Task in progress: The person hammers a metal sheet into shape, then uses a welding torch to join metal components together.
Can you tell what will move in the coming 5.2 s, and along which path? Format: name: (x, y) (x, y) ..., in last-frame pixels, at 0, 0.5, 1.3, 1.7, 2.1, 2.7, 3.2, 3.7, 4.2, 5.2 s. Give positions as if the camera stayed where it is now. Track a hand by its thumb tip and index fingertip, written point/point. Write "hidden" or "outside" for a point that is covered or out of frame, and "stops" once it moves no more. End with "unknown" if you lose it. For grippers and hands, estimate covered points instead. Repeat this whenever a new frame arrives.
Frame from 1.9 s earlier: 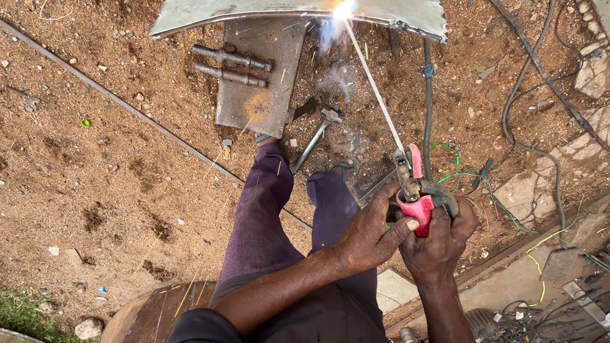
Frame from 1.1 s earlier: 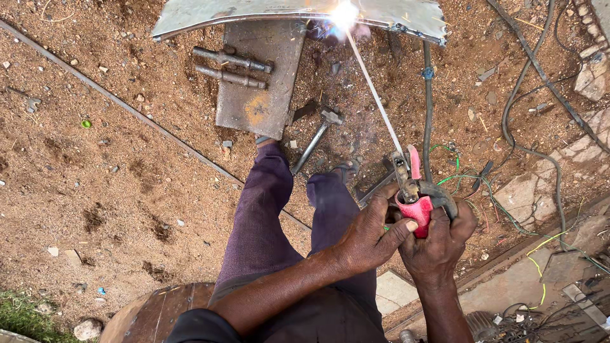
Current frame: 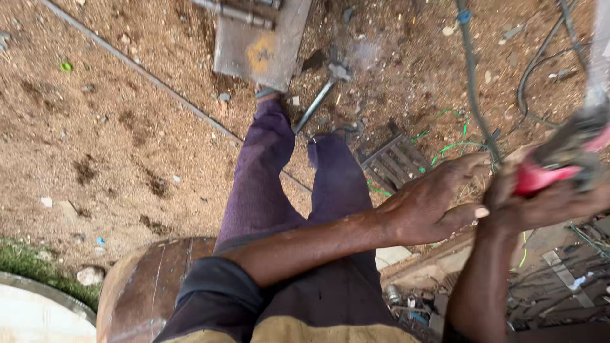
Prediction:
red electrode holder with welding rod: (558, 164) (472, 167) (337, 171) (286, 141) (237, 178) (179, 132) (170, 108) (176, 103) stops
grey welding cable with blue tape: (471, 67) (346, 69) (77, 75) (72, 33) (160, 79) (134, 41) stops
left hand: (482, 214)/(477, 152) (410, 163)/(403, 112) (95, 85)/(112, 88) (92, 48)/(105, 57) (147, 69)/(129, 26) (138, 166)/(177, 120) (132, 137)/(171, 100) (137, 134)/(177, 94) (138, 137)/(179, 96) (138, 139)/(177, 100)

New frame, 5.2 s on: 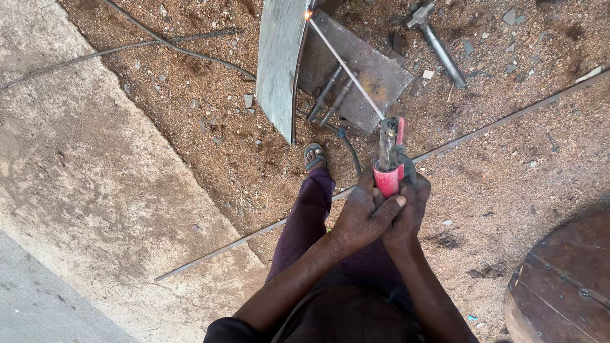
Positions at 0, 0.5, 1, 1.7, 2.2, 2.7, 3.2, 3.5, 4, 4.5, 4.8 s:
red electrode holder with welding rod: (388, 164) (386, 163) (386, 161) (391, 170) (384, 183) (379, 184) stops
left hand: (405, 200)/(387, 160) (403, 200)/(383, 159) (403, 196)/(385, 160) (404, 207)/(389, 165) (396, 219)/(376, 175) (393, 220)/(378, 185) (392, 217)/(374, 182) (393, 216)/(375, 181) (393, 217)/(371, 181) (393, 216)/(372, 182) (392, 216)/(377, 183)
right hand: (399, 179)/(404, 162) (375, 190)/(399, 172) (375, 187)/(399, 162) (392, 191)/(410, 171) (375, 209)/(393, 187) (370, 211)/(391, 190) (372, 209)/(392, 191) stops

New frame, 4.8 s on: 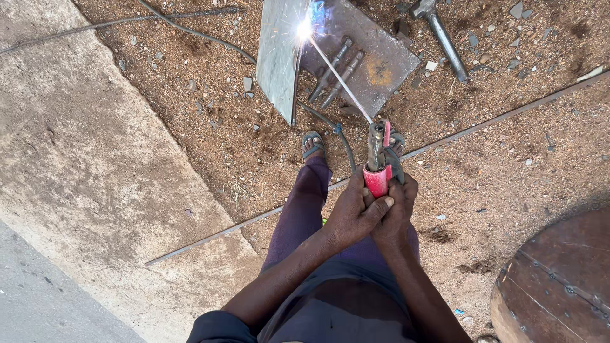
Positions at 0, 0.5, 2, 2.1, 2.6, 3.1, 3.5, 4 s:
red electrode holder with welding rod: (377, 165) (377, 164) (376, 163) (376, 163) (395, 186) (377, 190) stops
left hand: (390, 201)/(376, 169) (388, 201)/(375, 168) (390, 201)/(374, 164) (388, 201)/(372, 169) (404, 226)/(387, 181) (390, 229)/(372, 187) (387, 223)/(370, 185) (386, 225)/(370, 191)
right hand: (367, 191)/(391, 175) (368, 193)/(389, 174) (366, 192)/(388, 173) (366, 192)/(387, 174) (380, 211)/(398, 192) (368, 214)/(385, 196) (363, 212)/(380, 191) (365, 213)/(382, 190)

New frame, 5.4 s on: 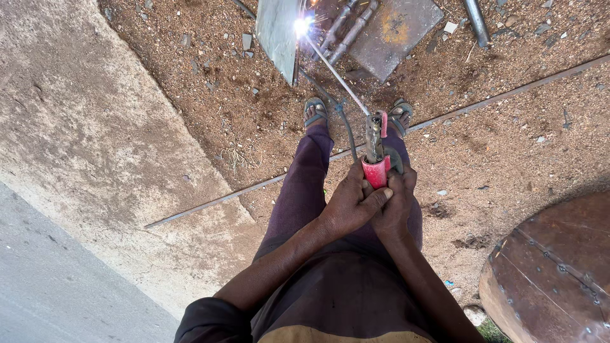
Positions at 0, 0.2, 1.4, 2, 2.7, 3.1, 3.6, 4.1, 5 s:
red electrode holder with welding rod: (376, 155) (376, 155) (393, 164) (381, 173) (358, 162) (354, 159) (351, 156) (349, 159) (345, 195)
left hand: (388, 193)/(373, 163) (389, 192)/(375, 161) (407, 209)/(393, 168) (375, 229)/(371, 183) (350, 207)/(345, 169) (349, 203)/(344, 166) (345, 199)/(342, 163) (342, 201)/(340, 165) (341, 239)/(335, 201)
right hand: (364, 182)/(383, 163) (365, 182)/(385, 162) (379, 192)/(391, 175) (364, 193)/(377, 190) (340, 183)/(360, 174) (336, 180)/(353, 172) (350, 179)/(358, 169) (333, 177)/(349, 171) (329, 215)/(343, 205)

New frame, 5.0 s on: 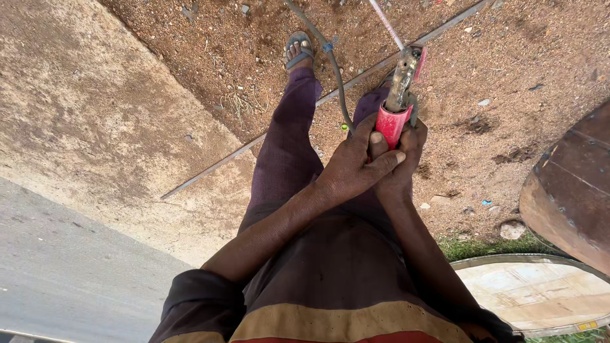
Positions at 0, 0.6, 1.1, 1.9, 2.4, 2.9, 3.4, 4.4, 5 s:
red electrode holder with welding rod: (396, 103) (390, 99) (396, 95) (396, 95) (399, 90) (405, 91) (401, 92) (373, 99) (399, 91)
left hand: (401, 158)/(383, 114) (395, 151)/(381, 110) (404, 149)/(385, 106) (405, 149)/(390, 108) (409, 146)/(385, 103) (408, 152)/(381, 124) (412, 151)/(388, 107) (390, 143)/(373, 119) (402, 133)/(393, 103)
right hand: (377, 134)/(391, 120) (371, 130)/(384, 119) (381, 125)/(387, 119) (383, 123)/(384, 117) (388, 119)/(377, 119) (389, 123)/(385, 112) (386, 122)/(382, 116) (367, 125)/(387, 104) (379, 123)/(388, 113)

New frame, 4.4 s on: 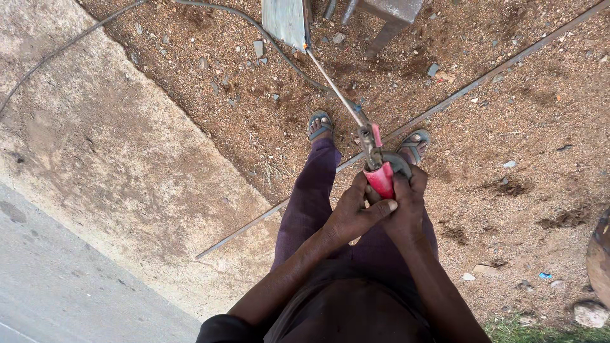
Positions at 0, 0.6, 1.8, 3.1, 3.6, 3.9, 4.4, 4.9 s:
red electrode holder with welding rod: (376, 165) (398, 157) (389, 155) (390, 156) (389, 155) (391, 156) (388, 149) (386, 146)
left hand: (396, 204)/(380, 182) (402, 194)/(395, 168) (400, 193)/(393, 166) (400, 191)/(390, 164) (399, 191)/(392, 165) (400, 193)/(391, 165) (399, 185)/(385, 158) (396, 182)/(385, 156)
right hand: (372, 188)/(389, 168) (384, 186)/(392, 177) (378, 184)/(383, 175) (375, 182)/(385, 174) (376, 183)/(387, 172) (378, 183)/(389, 170) (376, 177)/(386, 172) (373, 174)/(383, 169)

